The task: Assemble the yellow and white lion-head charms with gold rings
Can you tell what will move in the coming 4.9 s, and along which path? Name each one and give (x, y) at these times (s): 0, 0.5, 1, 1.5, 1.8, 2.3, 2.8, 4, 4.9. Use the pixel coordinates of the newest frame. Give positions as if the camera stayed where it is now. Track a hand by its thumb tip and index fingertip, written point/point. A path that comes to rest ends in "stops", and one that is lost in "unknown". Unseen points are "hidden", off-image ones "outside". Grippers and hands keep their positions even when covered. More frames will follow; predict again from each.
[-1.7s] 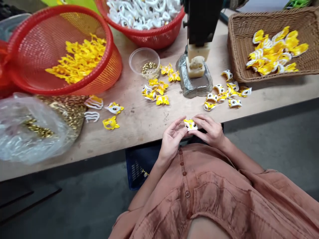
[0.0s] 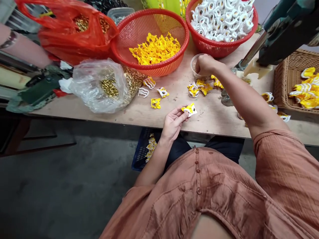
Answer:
yellow and white lion-head charm: (189, 110) (190, 113) (186, 111) (197, 112) (202, 115) (207, 116) (207, 117) (198, 119) (191, 118)
left hand: (190, 114)/(187, 106) (190, 116)/(188, 112) (186, 116)/(183, 112) (199, 118)/(195, 111) (204, 121)/(199, 112) (208, 122)/(203, 112) (208, 123)/(204, 112) (199, 124)/(195, 115) (190, 120)/(189, 117)
right hand: (200, 74)/(197, 75) (200, 71)/(198, 71) (198, 71)/(197, 71) (203, 115)/(202, 114) (205, 117)/(204, 118) (209, 117)/(210, 115) (208, 119)/(207, 118) (201, 122)/(197, 120) (201, 114)/(194, 112)

